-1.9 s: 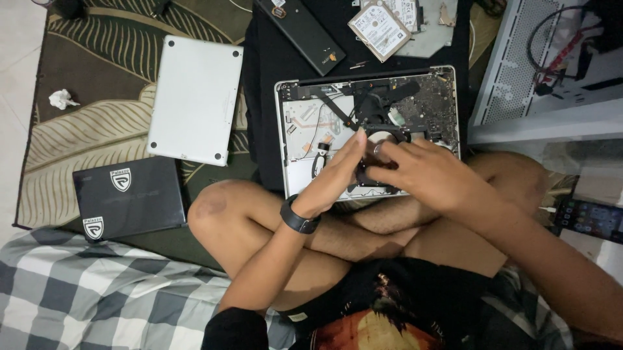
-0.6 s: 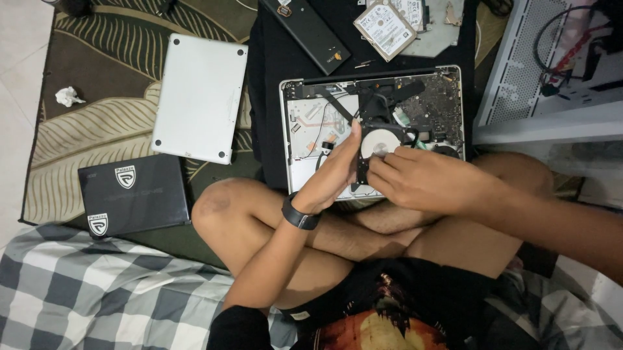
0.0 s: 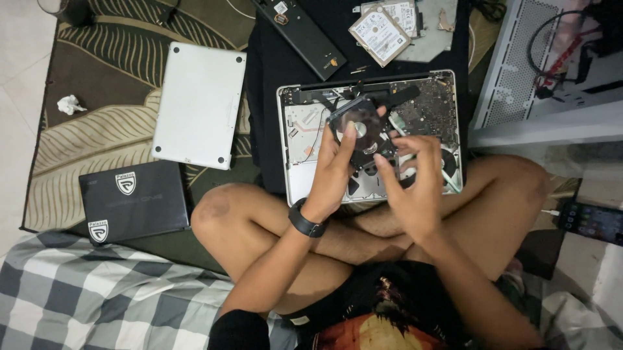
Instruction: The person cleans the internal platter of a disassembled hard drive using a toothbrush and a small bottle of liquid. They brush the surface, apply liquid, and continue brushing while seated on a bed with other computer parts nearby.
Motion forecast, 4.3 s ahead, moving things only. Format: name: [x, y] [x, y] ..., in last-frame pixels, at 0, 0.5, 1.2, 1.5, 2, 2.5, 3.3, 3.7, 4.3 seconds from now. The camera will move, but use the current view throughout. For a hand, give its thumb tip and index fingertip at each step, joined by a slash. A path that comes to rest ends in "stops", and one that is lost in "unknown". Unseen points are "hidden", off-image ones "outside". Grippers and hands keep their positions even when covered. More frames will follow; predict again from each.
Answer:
open hard drive with exposed platter: [361, 134] [357, 131] [354, 134] [363, 130] [358, 134] [370, 142] [370, 145] [378, 151] [375, 152]
left hand: [344, 124]/[348, 103] [355, 125]/[355, 97] [353, 130]/[355, 112] [364, 143]/[364, 129] [355, 128]/[352, 107] [355, 133]/[337, 124] [355, 134]/[353, 113] [361, 131]/[352, 127] [374, 141]/[372, 111]
right hand: [379, 156]/[395, 139] [372, 156]/[393, 135] [369, 149]/[384, 132] [395, 142]/[379, 128] [403, 155]/[396, 133] [391, 137]/[386, 130] [378, 143]/[372, 137] [382, 149]/[382, 135] [413, 144]/[414, 135]

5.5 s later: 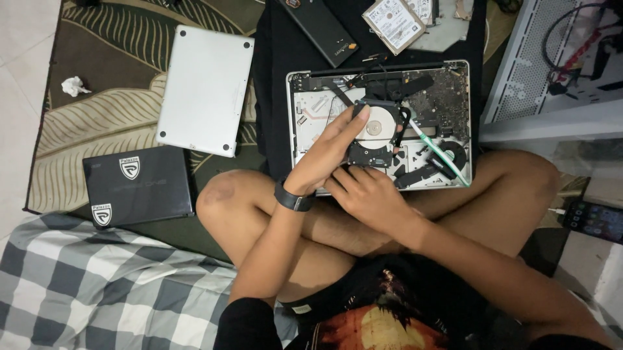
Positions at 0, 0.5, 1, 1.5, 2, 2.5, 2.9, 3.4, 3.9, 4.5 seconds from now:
open hard drive with exposed platter: [374, 133] [376, 135] [379, 136] [378, 139] [384, 155] [380, 156] [378, 156] [381, 156] [386, 152] [385, 149]
black and white screwdriver: hidden [377, 169] [395, 164] [469, 149] [430, 64] [390, 53] [392, 54] [395, 55] [452, 91] [438, 147]
small round metal spindle clamp: [374, 127] [376, 128] [377, 130] [379, 133] [386, 148] [381, 149] [379, 149] [382, 149] [387, 147] hidden
left hand: [348, 117]/[353, 108] [361, 110]/[353, 113] [362, 110]/[356, 111] [373, 117]/[381, 106] [381, 131]/[373, 121] [374, 133]/[363, 126] [375, 129]/[387, 121] [375, 133]/[369, 124] [384, 134]/[380, 116] [396, 133]/[404, 124]
right hand: [334, 184]/[330, 180] [374, 176]/[373, 159] [410, 161]/[406, 147] [490, 127]/[498, 102] [409, 61]/[404, 51] [390, 57]/[382, 46] [391, 63]/[382, 54] [397, 67]/[392, 51] [418, 94]/[411, 98] [409, 143]/[399, 137]

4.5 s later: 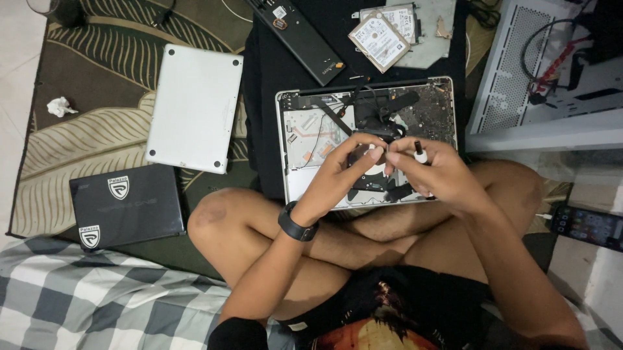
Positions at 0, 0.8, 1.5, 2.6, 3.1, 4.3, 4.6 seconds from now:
black and white screwdriver: [422, 159] [370, 65] [359, 72] [361, 64] [422, 150] [422, 141] [416, 143]
left hand: [380, 149]/[388, 139] [368, 147]/[379, 155] [367, 145]/[379, 154] [370, 146]/[384, 153] [383, 143]/[391, 141] [388, 159]/[389, 166] [387, 158]/[388, 165]
right hand: [394, 156]/[385, 150] [367, 73]/[366, 59] [364, 77]/[360, 70] [361, 73]/[359, 67] [391, 155]/[390, 144] [426, 145]/[419, 135] [433, 134]/[411, 141]

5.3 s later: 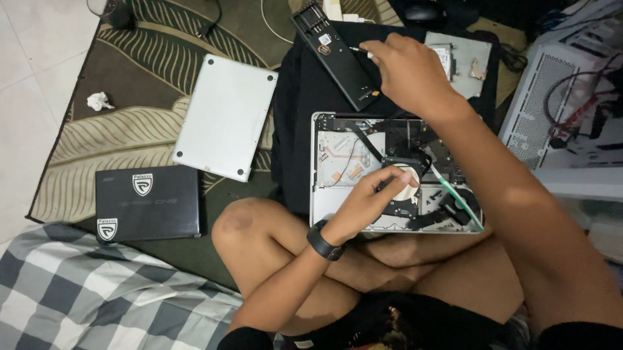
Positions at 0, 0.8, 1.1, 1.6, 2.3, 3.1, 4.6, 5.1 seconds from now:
black and white screwdriver: [374, 56] [424, 144] [434, 200] [442, 202] [446, 201] [429, 195] [505, 210] [461, 204]
left hand: [408, 175]/[416, 189] [413, 174]/[414, 159] [419, 183]/[421, 165] [420, 176]/[419, 173] [418, 188]/[414, 190] [403, 192]/[406, 149] [406, 176]/[407, 154] [404, 175]/[405, 150]
right hand: [381, 60]/[364, 45] [437, 140]/[414, 119] [446, 207]/[430, 182] [444, 202]/[440, 174] [414, 195]/[416, 185] [424, 190]/[416, 183] [478, 204]/[481, 190] [429, 199]/[436, 193]

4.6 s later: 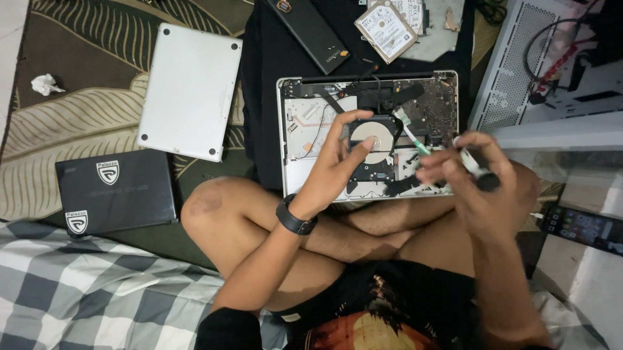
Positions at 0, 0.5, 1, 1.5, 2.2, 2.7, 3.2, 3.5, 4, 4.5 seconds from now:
black and white screwdriver: [473, 167] [431, 165] [425, 166] [423, 164] [448, 148] [443, 150] [432, 158] [438, 152] [434, 159] [452, 144]
left hand: [370, 139]/[371, 116] [368, 138]/[368, 111] [369, 139]/[367, 112] [366, 139]/[367, 114] [368, 138]/[380, 126] [371, 137]/[376, 134] [372, 139]/[374, 138] [375, 141]/[375, 138] [371, 135]/[372, 136] [353, 122]/[362, 102]
right hand: [446, 164]/[449, 149] [398, 163]/[406, 156] [402, 160]/[409, 152] [400, 158]/[406, 151] [424, 146]/[423, 139] [416, 149]/[418, 139] [397, 152]/[404, 148] [411, 147]/[414, 141] [406, 156]/[413, 147] [435, 142]/[433, 131]

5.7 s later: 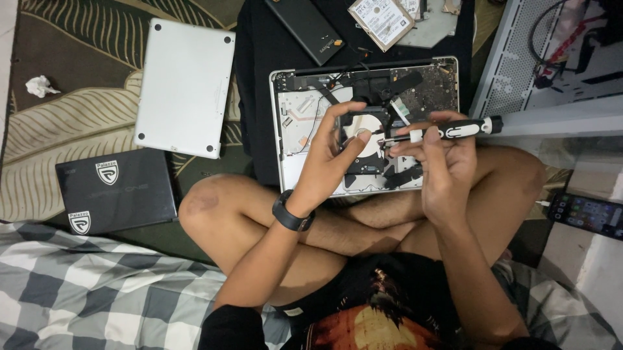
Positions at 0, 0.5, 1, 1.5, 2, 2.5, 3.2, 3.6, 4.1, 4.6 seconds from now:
black and white screwdriver: [454, 129] [460, 123] [420, 130] [412, 131] [392, 137] [395, 137] [412, 135] [388, 133] stops
left hand: [366, 132]/[361, 103] [367, 137]/[362, 105] [368, 140]/[364, 107] [367, 140]/[363, 108] [362, 144]/[361, 105] [362, 140]/[358, 102] [364, 137]/[362, 104] [365, 135]/[363, 94] [365, 141]/[360, 101] [364, 135]/[353, 90]
right hand: [433, 131]/[435, 115] [434, 121]/[486, 90] [404, 135]/[463, 118] [393, 137]/[446, 116] [370, 143]/[402, 114] [379, 141]/[410, 112] [395, 137]/[445, 131] [373, 140]/[403, 110] [370, 141]/[395, 109] [374, 139]/[400, 106]

